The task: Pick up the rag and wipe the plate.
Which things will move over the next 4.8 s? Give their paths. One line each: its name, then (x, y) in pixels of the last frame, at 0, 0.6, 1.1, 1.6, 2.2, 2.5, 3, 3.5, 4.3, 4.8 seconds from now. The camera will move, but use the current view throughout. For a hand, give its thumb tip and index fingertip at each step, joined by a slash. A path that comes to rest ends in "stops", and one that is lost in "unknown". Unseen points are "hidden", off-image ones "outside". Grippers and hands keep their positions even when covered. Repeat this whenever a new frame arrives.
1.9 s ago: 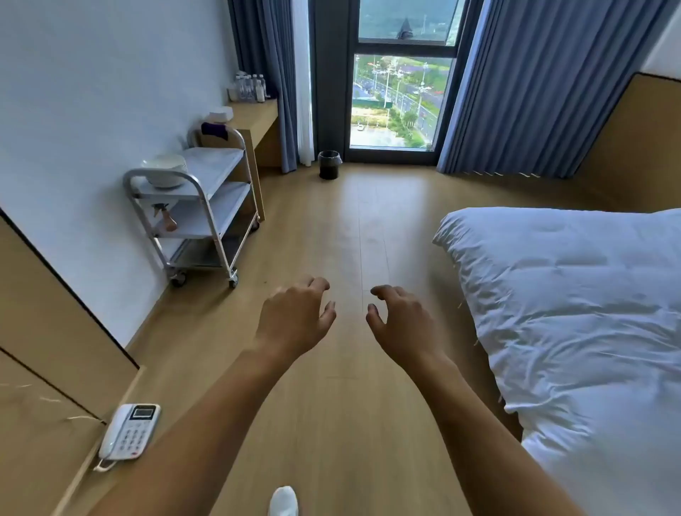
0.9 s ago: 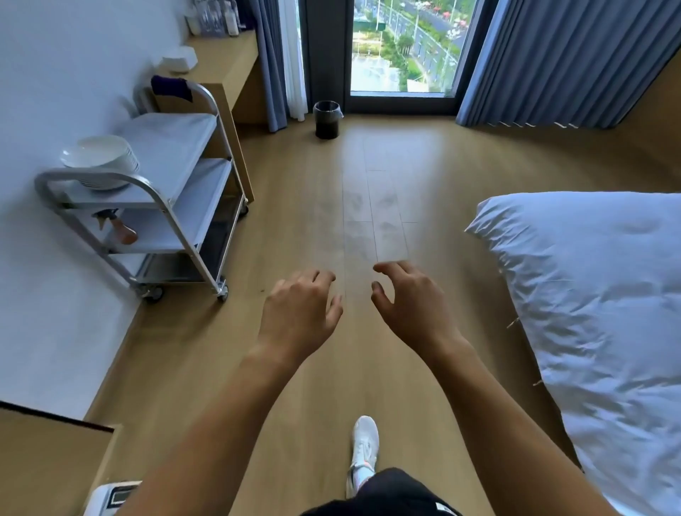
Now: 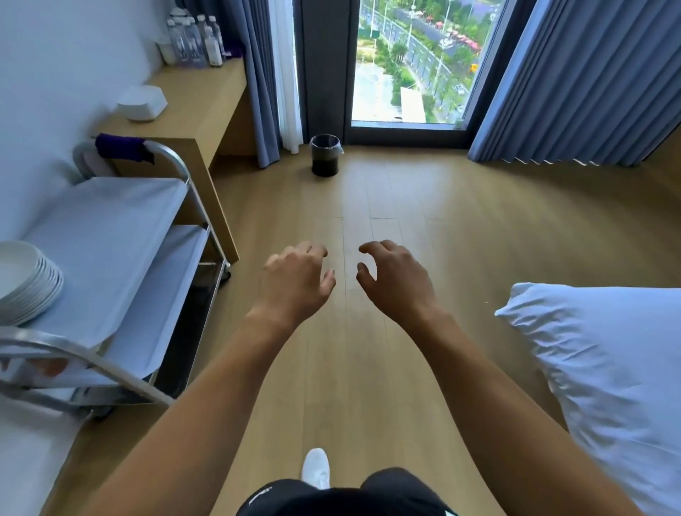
purple rag: (123, 148) (123, 148) (123, 148) (123, 148) (123, 148) (112, 141) (123, 165) (154, 119) (177, 96) (176, 84)
left hand: (333, 268)/(321, 254) (334, 155)/(326, 150) (285, 105)/(279, 103) (209, 88)/(204, 91) (160, 93)/(149, 94) (141, 113)/(123, 111) (127, 135)/(111, 136) (134, 83)/(134, 84) (154, 60)/(158, 61) (153, 53)/(156, 52)
right hand: (361, 262)/(363, 247) (358, 148)/(359, 143) (304, 98)/(302, 97) (220, 77)/(226, 80) (167, 79)/(154, 75) (151, 87)/(137, 85) (136, 100)/(127, 102) (142, 88)/(134, 89) (162, 62)/(161, 65) (163, 47)/(162, 50)

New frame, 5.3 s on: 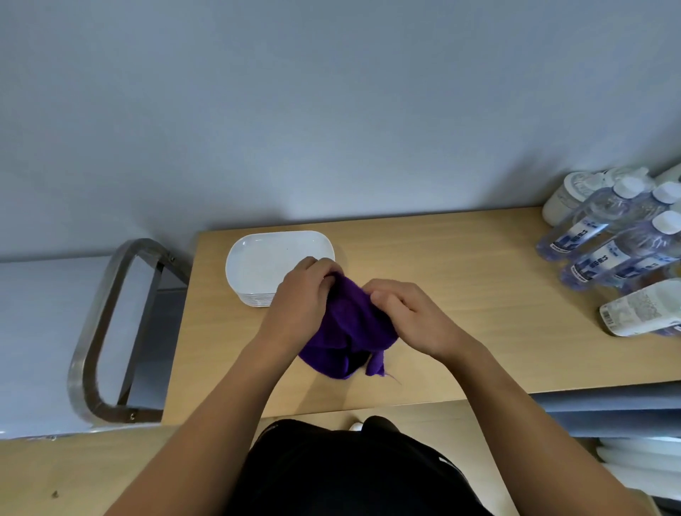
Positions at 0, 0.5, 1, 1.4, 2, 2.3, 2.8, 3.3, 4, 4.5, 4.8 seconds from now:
purple rag: (348, 327) (325, 317) (316, 309) (303, 288) (310, 304) (301, 303) (304, 306) (308, 283) (310, 300) stops
white oblong plate: (279, 262) (279, 262) (287, 267) (287, 261) (287, 266) (288, 265) (290, 266) (293, 258) (283, 270) (282, 267) (281, 263)
left hand: (328, 273)/(342, 274) (276, 269)/(283, 260) (220, 258)/(231, 256) (223, 254)/(230, 253) (225, 261)/(235, 262) (226, 258)/(233, 256) (228, 261)/(231, 254) (229, 260)/(234, 253) (222, 262)/(225, 253) (291, 289)/(299, 274) (285, 283)/(301, 271)
right hand: (371, 296)/(366, 316) (317, 262)/(314, 262) (303, 276)/(292, 270) (257, 281)/(243, 257) (318, 288)/(316, 263) (249, 294)/(236, 274) (311, 263)/(317, 237) (255, 270)/(245, 249) (326, 272)/(315, 260) (335, 273)/(319, 259) (339, 267)/(324, 251)

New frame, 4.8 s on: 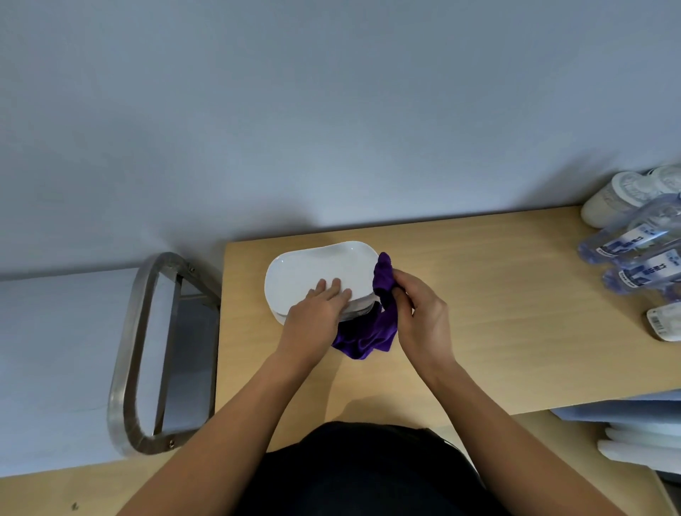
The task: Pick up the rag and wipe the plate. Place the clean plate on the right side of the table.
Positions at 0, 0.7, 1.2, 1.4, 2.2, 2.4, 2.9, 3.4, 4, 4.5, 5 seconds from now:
purple rag: (370, 321) (343, 281) (345, 295) (350, 305) (334, 277) (326, 275) (342, 302) (339, 339) stops
white oblong plate: (322, 278) (329, 275) (324, 259) (326, 250) (328, 251) (318, 253) (308, 250) (344, 243) (437, 259) (523, 257) (519, 260)
left hand: (335, 303)/(348, 288) (329, 249)/(342, 231) (319, 242)/(335, 221) (317, 236)/(331, 212) (314, 238)/(330, 218) (306, 237)/(318, 220) (294, 235)/(304, 216) (341, 260)/(355, 247) (449, 288)/(465, 273) (472, 266)/(465, 245) (483, 269)/(474, 251)
right hand: (401, 290)/(384, 273) (351, 257)/(342, 224) (348, 224)/(351, 194) (352, 240)/(349, 216) (330, 290)/(322, 253) (329, 285)/(317, 248) (319, 321)/(300, 300) (377, 280)/(385, 259) (500, 266)/(497, 248) (591, 279)/(593, 255) (574, 283)/(570, 263)

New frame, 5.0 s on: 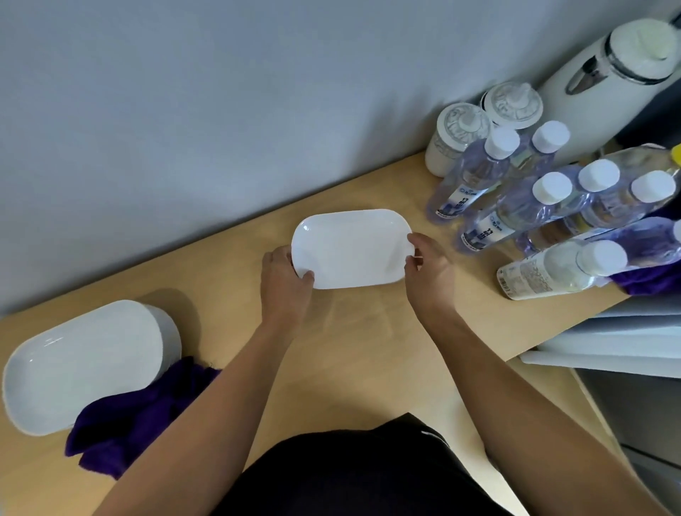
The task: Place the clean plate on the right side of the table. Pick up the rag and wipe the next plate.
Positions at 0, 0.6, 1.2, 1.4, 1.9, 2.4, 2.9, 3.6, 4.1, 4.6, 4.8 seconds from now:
purple rag: (138, 420) (138, 420) (138, 420) (138, 420) (128, 443) (113, 441) (93, 438) (138, 382) (96, 382) (134, 370) (95, 391)
white oblong plate: (83, 366) (83, 366) (83, 366) (83, 366) (83, 366) (83, 366) (83, 366) (111, 352) (107, 350) (105, 351) (100, 354)
left hand: (309, 275)/(297, 253) (314, 281)/(290, 267) (185, 310)/(176, 293) (105, 364)/(98, 345) (52, 409)/(56, 388) (42, 427)/(51, 418) (10, 413)/(14, 401) outside/(3, 370) outside outside outside
right hand: (415, 263)/(409, 237) (406, 251)/(398, 230) (243, 305)/(234, 282) (169, 353)/(158, 331) (116, 407)/(106, 401) (86, 411)/(93, 402) (56, 425)/(37, 423) (107, 378)/(86, 347) (57, 392)/(16, 367) (103, 364)/(86, 320) (39, 396)/(11, 371)

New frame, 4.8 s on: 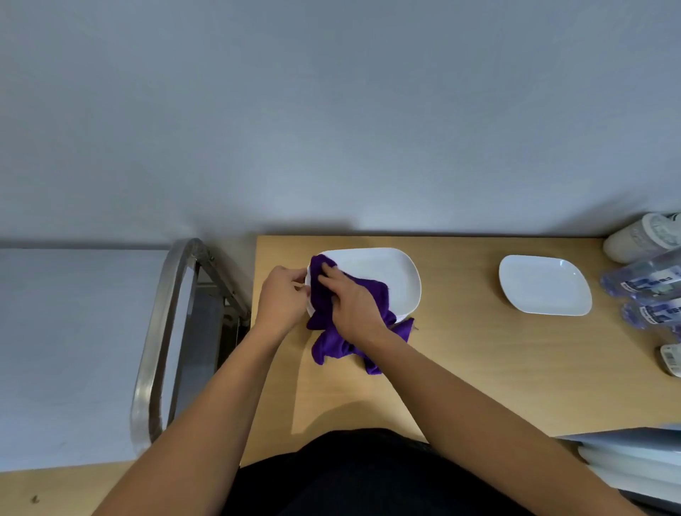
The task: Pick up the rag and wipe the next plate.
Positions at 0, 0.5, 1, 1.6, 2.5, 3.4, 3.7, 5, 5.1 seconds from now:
purple rag: (348, 313) (364, 334) (406, 309) (397, 315) (412, 334) (424, 322) (426, 324) (417, 272) (409, 270)
white oblong plate: (364, 286) (367, 288) (365, 288) (365, 288) (368, 291) (367, 294) (364, 293) (413, 268) (404, 273)
left hand: (304, 282)/(313, 270) (314, 290)/(315, 280) (314, 291)/(315, 277) (312, 291)/(313, 273) (318, 289)/(316, 266) (402, 317)/(406, 307) (397, 324)/(401, 305) (418, 252)/(443, 247) (414, 250)/(436, 249)
right hand: (340, 295)/(322, 270) (372, 345)/(360, 318) (376, 292)/(373, 254) (410, 294)/(414, 261) (463, 324)/(446, 303) (470, 299)/(460, 283) (476, 306)/(465, 290) (452, 240)/(448, 207) (441, 250)/(437, 221)

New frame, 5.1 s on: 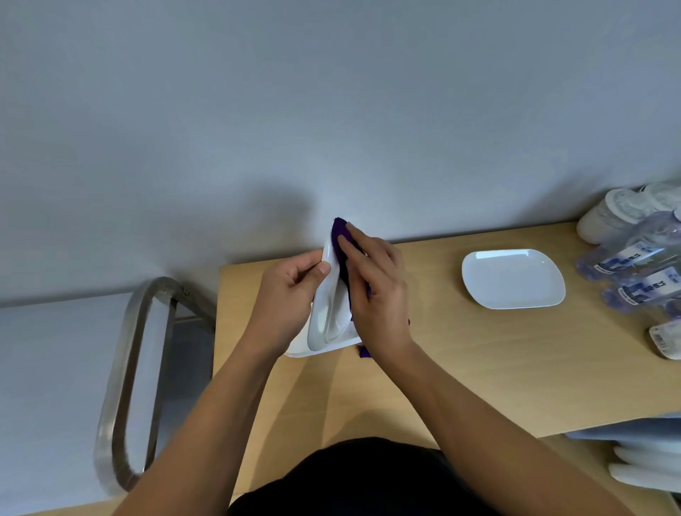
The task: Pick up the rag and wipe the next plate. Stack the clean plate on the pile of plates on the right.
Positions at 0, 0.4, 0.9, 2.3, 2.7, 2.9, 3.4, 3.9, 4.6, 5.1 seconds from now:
purple rag: (350, 282) (364, 306) (361, 307) (353, 322) (341, 322) stops
white oblong plate: (330, 287) (318, 261) (328, 274) (346, 270) (390, 277) (442, 270) (530, 273) (524, 272) (523, 272) (528, 269)
left hand: (323, 265)/(344, 261) (307, 253)/(313, 255) (313, 262)/(332, 248) (336, 277)/(347, 281) (403, 315)/(417, 292) (426, 298)/(426, 275) (463, 271)/(469, 257) (470, 278)/(472, 265) (475, 276)/(469, 260) (464, 277)/(461, 263)
right hand: (357, 260)/(345, 233) (330, 315)/(319, 300) (367, 253)/(351, 237) (361, 302)/(353, 298) (446, 270)/(454, 252) (501, 283)/(506, 262) (585, 290)/(590, 264) (570, 285)/(572, 266) (564, 284)/(567, 264) (539, 280)/(545, 263)

